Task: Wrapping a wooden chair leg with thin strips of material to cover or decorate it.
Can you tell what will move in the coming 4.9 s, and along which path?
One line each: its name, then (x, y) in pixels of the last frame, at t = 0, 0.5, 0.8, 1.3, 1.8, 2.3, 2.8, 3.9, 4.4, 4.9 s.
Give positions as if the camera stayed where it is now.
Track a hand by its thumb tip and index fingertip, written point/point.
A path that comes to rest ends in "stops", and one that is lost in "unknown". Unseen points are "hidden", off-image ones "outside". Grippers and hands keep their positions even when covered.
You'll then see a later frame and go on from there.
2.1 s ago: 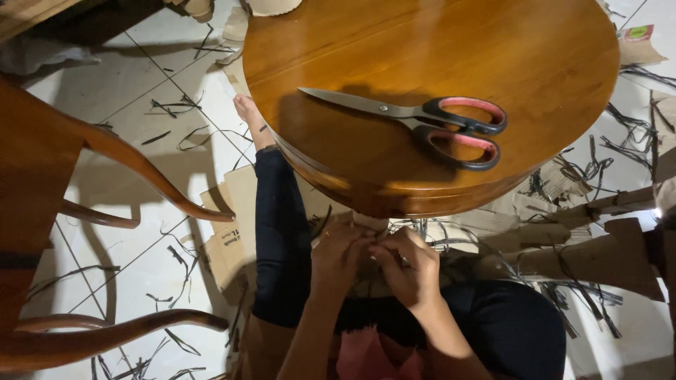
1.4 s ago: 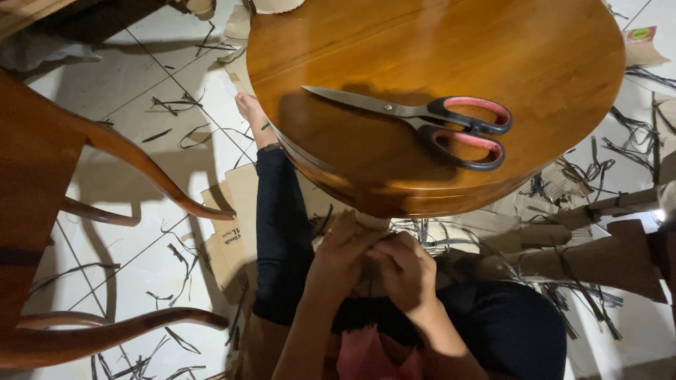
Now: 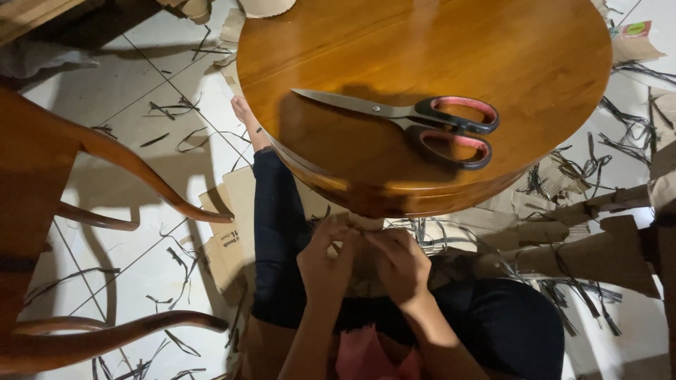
black plastic raffia strip: (357, 229) (351, 225) (353, 226) (352, 228) (349, 228) (347, 228) (375, 234) (363, 231) stops
left hand: (348, 229)/(349, 232) (348, 228)/(347, 232) (352, 241)/(347, 215) (347, 234)/(322, 216) (352, 238)/(328, 218) (340, 231)/(317, 241) (341, 256)/(326, 251) (370, 297)/(374, 286) (418, 279)/(409, 256) (405, 264)/(412, 270)
right hand: (378, 240)/(367, 238) (371, 244)/(363, 240) (371, 240)/(360, 230) (368, 236)/(360, 236) (366, 237)/(360, 238) (377, 236)/(371, 239) (441, 244)/(446, 238) (424, 254)/(422, 250) (425, 258)/(420, 253) (430, 243)/(433, 232)

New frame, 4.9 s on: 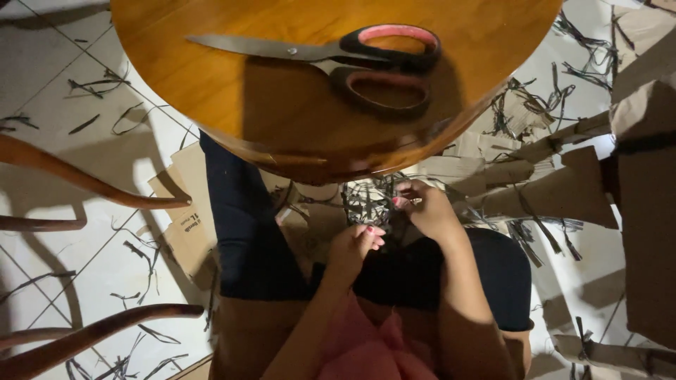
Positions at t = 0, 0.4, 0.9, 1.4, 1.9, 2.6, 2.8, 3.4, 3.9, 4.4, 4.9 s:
black plastic raffia strip: (389, 217) (368, 228) (371, 224) (364, 215) (358, 206) (356, 205) (351, 219) (339, 225) (327, 225) stops
left hand: (371, 226)/(379, 231) (364, 230)/(364, 229) (344, 232)/(345, 234) (293, 220)/(304, 215) (300, 192)/(302, 182) (296, 236)/(297, 237) (329, 236)/(330, 231) (340, 237)/(343, 226) (323, 231)/(331, 226) (319, 239)/(333, 240) (311, 238)/(324, 240)
right hand: (394, 200)/(397, 189) (374, 227)/(371, 222) (400, 215)/(397, 212) (422, 174)/(421, 171) (355, 174)/(356, 173) (356, 211)/(357, 205) (359, 217)/(356, 216) (332, 247)/(332, 246) (330, 235)/(328, 234) (336, 232)/(333, 229) (320, 230)/(326, 236)

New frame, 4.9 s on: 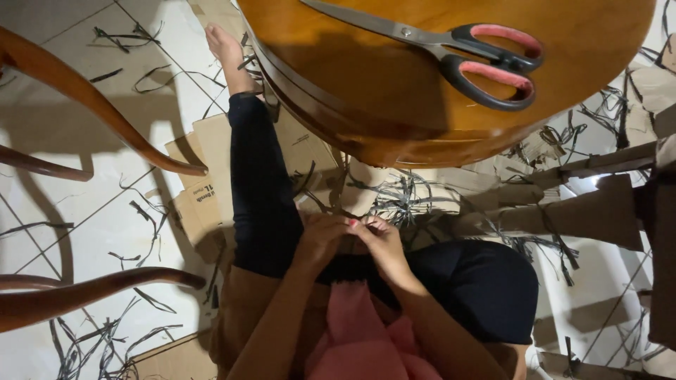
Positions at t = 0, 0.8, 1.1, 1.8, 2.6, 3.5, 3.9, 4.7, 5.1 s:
left hand: (342, 225)/(355, 229) (330, 219)/(335, 211) (325, 202)/(327, 201) (353, 220)/(344, 212) (352, 212)/(350, 210) (354, 214)/(353, 213) stops
right hand: (348, 220)/(352, 226) (355, 232)/(352, 241) (367, 216)/(374, 223) (361, 223)/(367, 225) (338, 240)/(341, 244) (360, 219)/(362, 220) (349, 227)/(352, 218) (355, 227)/(357, 219) (349, 221)/(356, 217)

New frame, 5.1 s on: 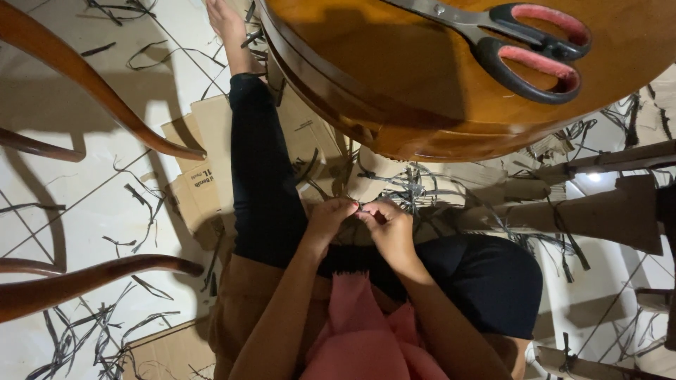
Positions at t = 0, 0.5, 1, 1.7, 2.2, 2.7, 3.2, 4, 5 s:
left hand: (358, 205)/(356, 206) (357, 209)/(358, 216) (361, 212)/(357, 210) (355, 211)/(352, 214) (356, 211)/(355, 211) (354, 213)/(349, 209) (356, 212)/(349, 205) (365, 211)/(354, 207) (342, 206)/(344, 204)
right hand: (354, 214)/(362, 209) (355, 213)/(359, 212) (360, 211)/(360, 202) (363, 210)/(371, 203) (365, 209)/(373, 208) (365, 209)/(374, 210) (363, 211)/(373, 209) (364, 209)/(373, 208) (370, 208)/(378, 205)

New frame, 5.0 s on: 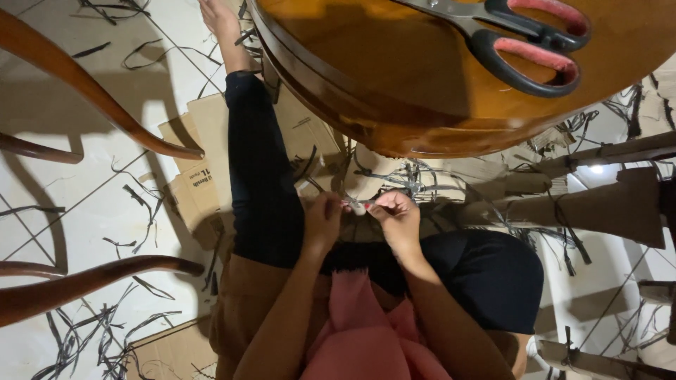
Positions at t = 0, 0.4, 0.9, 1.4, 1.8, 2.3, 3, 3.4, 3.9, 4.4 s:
left hand: (341, 204)/(343, 202) (337, 202)/(339, 198) (331, 200)/(334, 200) (333, 201)/(337, 199) (332, 199)/(337, 198) (333, 200)/(339, 202) (359, 236)/(359, 232) (361, 242)/(360, 238) (364, 240)/(362, 236) (365, 246)/(360, 240)
right hand: (369, 206)/(377, 202) (382, 200)/(395, 200) (392, 196)/(402, 199) (360, 210)/(366, 207) (356, 211)/(357, 210) (379, 193)/(369, 208) (434, 205)/(431, 202) (392, 208)/(394, 202) (373, 205)/(377, 201) (370, 203)/(376, 200)

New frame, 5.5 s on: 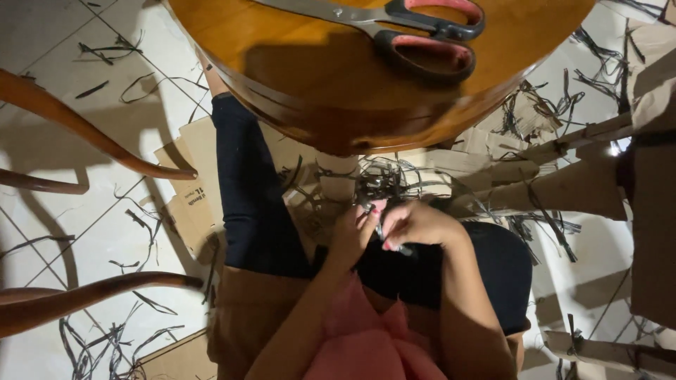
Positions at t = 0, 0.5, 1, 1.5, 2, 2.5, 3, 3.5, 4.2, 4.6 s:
left hand: (384, 207)/(380, 212) (386, 222)/(382, 214) (387, 220)/(380, 207) (381, 218)/(375, 209) (384, 218)/(374, 213) (379, 215)/(372, 209) (374, 216)/(370, 210) (374, 216)/(370, 208) (380, 219)/(371, 205) (373, 217)/(367, 204)
right hand: (389, 248)/(381, 237) (386, 270)/(377, 246) (387, 232)/(383, 222) (394, 222)/(387, 214) (382, 218)/(382, 209) (386, 214)/(383, 206) (383, 214)/(384, 205) (379, 220)/(379, 210) (383, 218)/(380, 212) (383, 215)/(383, 209)

